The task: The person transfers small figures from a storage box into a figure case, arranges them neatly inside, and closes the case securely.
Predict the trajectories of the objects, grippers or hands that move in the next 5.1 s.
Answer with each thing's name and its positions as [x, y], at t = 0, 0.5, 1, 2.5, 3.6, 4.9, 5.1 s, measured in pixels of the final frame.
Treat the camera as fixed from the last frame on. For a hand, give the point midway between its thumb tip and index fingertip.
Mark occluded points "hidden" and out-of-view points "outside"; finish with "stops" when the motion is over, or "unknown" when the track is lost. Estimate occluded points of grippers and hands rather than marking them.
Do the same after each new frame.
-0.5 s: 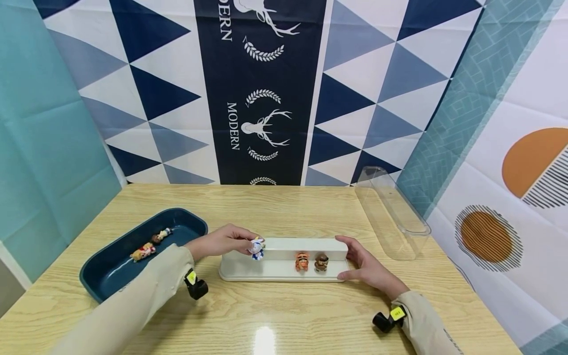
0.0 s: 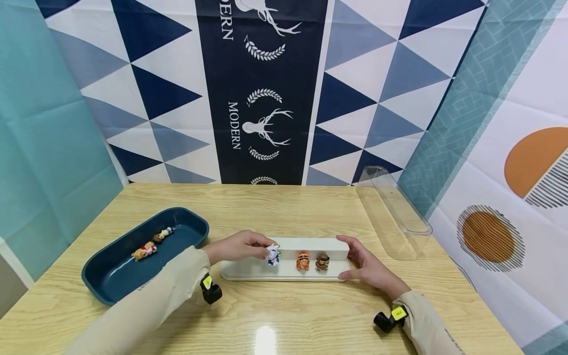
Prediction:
white and blue figurine: [273, 255] [283, 264] stops
left hand: [282, 250] [294, 260] [298, 260] [293, 256] [258, 239] [202, 211] [195, 211]

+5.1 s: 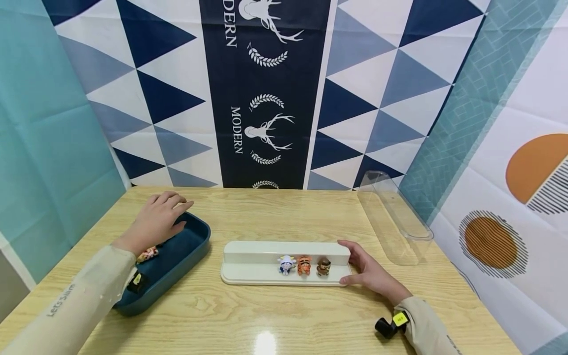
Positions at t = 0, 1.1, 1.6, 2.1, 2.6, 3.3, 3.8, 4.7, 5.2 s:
brown-haired boy figurine: [165, 236] [165, 236] [168, 234] [168, 234] [167, 235] [175, 223] [189, 218] [220, 234] [235, 241]
left hand: [197, 214] [182, 229] [176, 237] [175, 237] [175, 239] [184, 224] [196, 217] [230, 225] [244, 233]

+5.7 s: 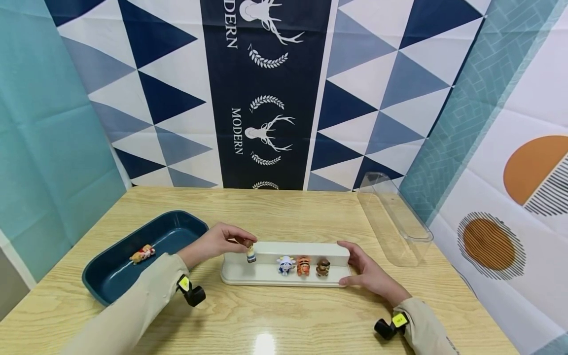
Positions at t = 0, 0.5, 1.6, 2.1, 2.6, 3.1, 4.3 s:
brown-haired boy figurine: [250, 252] [262, 263] stops
left hand: [261, 244] [273, 260] [275, 264] [276, 262] [276, 260] [270, 258] [225, 241]

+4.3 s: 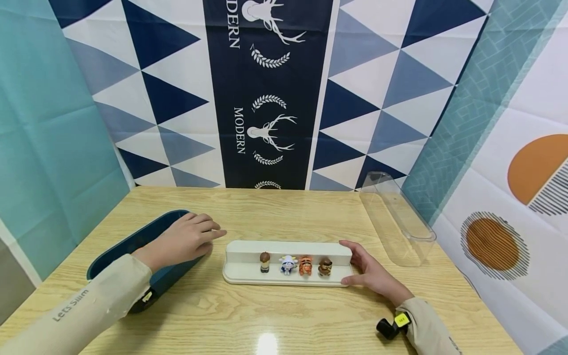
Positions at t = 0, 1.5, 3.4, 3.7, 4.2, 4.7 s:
yellow and red figurine: [146, 253] [146, 253] hidden [174, 223] [192, 204] [204, 205]
left hand: [228, 240] [163, 248] unknown

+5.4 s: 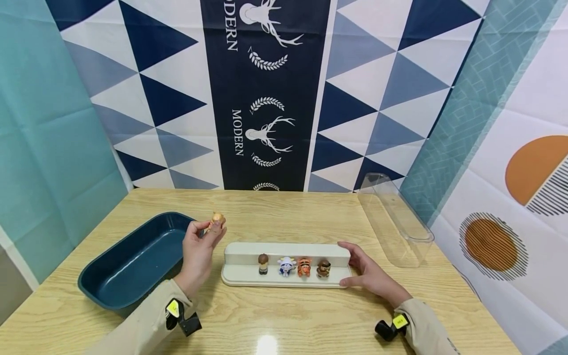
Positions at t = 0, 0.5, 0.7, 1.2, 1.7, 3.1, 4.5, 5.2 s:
yellow and red figurine: [216, 222] [222, 236] [224, 242] [228, 249] [236, 261] [242, 264] stops
left hand: [225, 222] [231, 237] [232, 242] [239, 251] [248, 261] [251, 272] [230, 263] [231, 263]
right hand: [348, 262] [347, 261] [348, 262] [348, 261] [348, 262] [348, 262] [348, 261] [368, 240]

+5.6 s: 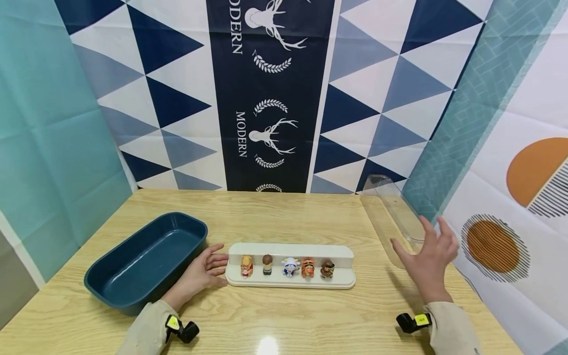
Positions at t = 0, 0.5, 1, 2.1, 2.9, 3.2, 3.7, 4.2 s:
clear plastic case cover: [398, 221] [398, 221] [399, 222] [370, 205] [313, 216] [303, 229] [295, 243] [292, 249]
right hand: [415, 229] [425, 238] [423, 239] [419, 230] [377, 225] [369, 228] [360, 234] [358, 237]

